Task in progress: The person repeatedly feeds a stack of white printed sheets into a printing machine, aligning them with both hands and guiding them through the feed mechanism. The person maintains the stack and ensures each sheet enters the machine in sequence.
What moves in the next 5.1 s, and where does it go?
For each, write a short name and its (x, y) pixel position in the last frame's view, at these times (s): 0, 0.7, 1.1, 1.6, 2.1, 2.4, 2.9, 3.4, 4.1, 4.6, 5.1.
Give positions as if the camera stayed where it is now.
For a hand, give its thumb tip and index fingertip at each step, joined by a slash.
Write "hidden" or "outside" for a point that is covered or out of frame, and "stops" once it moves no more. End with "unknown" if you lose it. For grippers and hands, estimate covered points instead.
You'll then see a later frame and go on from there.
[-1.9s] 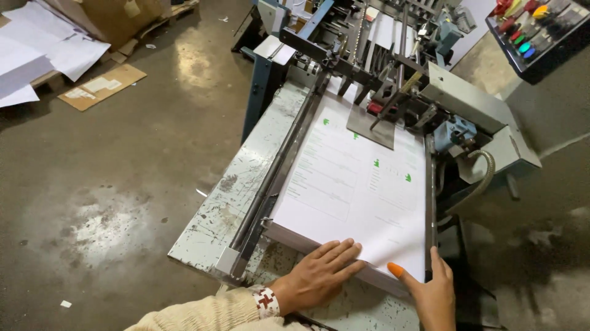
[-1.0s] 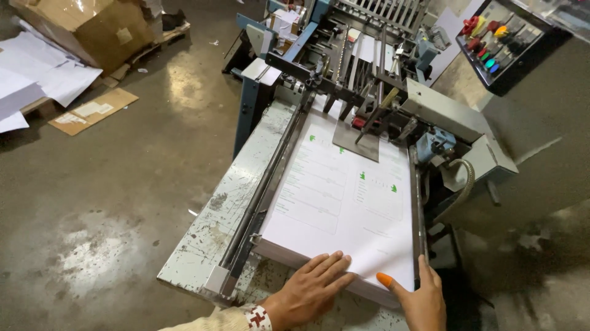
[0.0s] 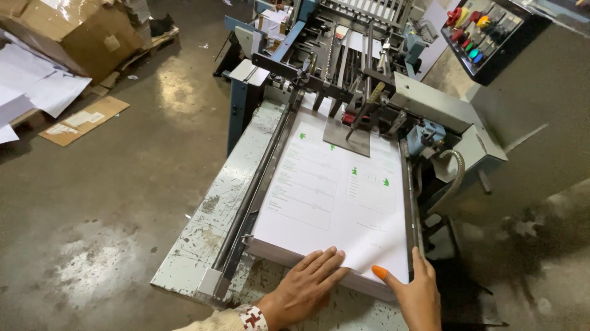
left hand: (327, 290)/(347, 266) (337, 316)/(351, 270) (329, 292)/(347, 266) (324, 293)/(348, 265) (319, 286)/(347, 265) (316, 283)/(347, 265) (319, 286)/(347, 264) (313, 284)/(347, 264) stops
right hand: (376, 265)/(418, 249) (377, 268)/(418, 248) (376, 265)/(419, 248) (390, 261)/(418, 249) stops

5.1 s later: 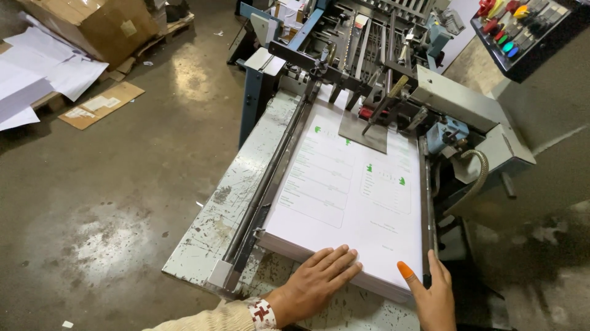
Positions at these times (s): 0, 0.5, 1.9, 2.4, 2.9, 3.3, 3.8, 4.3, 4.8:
right hand: (404, 264)/(434, 252) (403, 264)/(434, 251) (403, 264)/(434, 252) (403, 266)/(434, 251) (396, 273)/(433, 252) (391, 272)/(435, 253) (391, 268)/(433, 253) (391, 267)/(432, 252) (396, 267)/(433, 251)

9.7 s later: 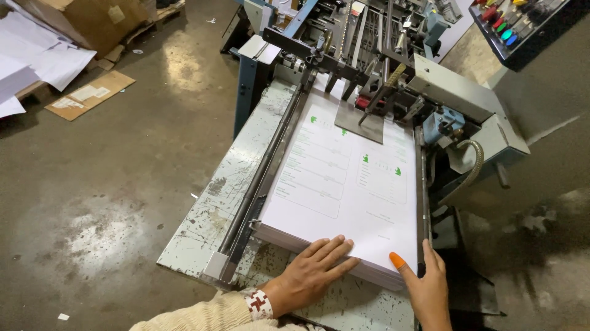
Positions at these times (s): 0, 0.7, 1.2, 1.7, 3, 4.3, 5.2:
left hand: (326, 275)/(357, 259) (321, 274)/(356, 257) (314, 272)/(359, 259) (320, 271)/(358, 258) (319, 271)/(359, 255) (327, 278)/(362, 265) (330, 277)/(362, 264)

